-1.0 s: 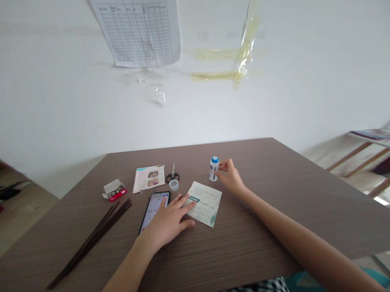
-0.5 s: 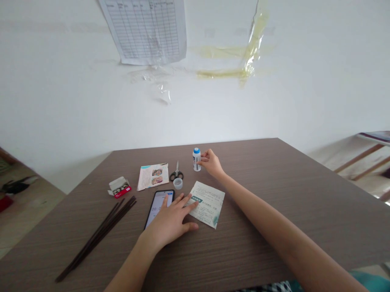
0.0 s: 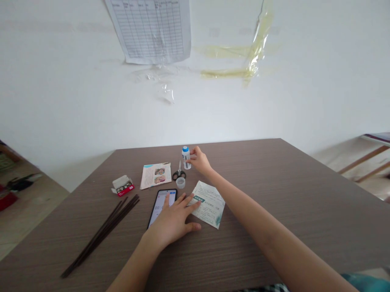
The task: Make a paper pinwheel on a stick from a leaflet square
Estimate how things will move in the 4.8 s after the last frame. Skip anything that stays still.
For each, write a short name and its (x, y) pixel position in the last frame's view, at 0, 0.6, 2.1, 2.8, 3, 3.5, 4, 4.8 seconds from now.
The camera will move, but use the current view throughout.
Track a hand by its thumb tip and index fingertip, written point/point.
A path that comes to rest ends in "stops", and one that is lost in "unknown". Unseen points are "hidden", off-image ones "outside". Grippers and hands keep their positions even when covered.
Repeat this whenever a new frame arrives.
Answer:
left hand: (197, 224)/(202, 204) (197, 225)/(202, 205) (207, 218)/(209, 203) (206, 219)/(209, 203) (207, 216)/(209, 205) (207, 213)/(209, 208) (206, 216)/(210, 196) (209, 216)/(212, 202)
right hand: (184, 161)/(191, 154) (185, 163)/(188, 157) (219, 213)/(216, 210) (224, 203)/(219, 210) (221, 203)/(218, 210) (221, 201)/(217, 200) (220, 199)/(216, 201) (219, 202)/(216, 207)

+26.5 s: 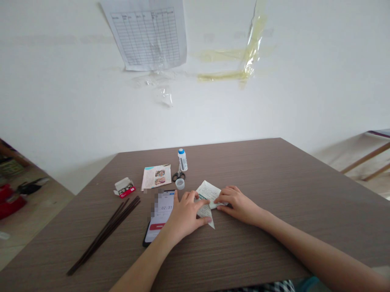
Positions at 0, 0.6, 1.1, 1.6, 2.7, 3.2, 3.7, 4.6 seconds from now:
left hand: (207, 220)/(209, 204) (207, 220)/(208, 200) (207, 219)/(208, 197) (207, 219)/(210, 202) (208, 220)/(212, 203) (208, 220)/(211, 202) (206, 218)/(208, 202) (189, 208)/(204, 194)
right hand: (217, 206)/(212, 206) (217, 206)/(212, 206) (217, 206)/(212, 206) (217, 206)/(212, 207) (218, 206)/(212, 207) (218, 205)/(212, 206) (217, 206)/(212, 205) (227, 199)/(211, 196)

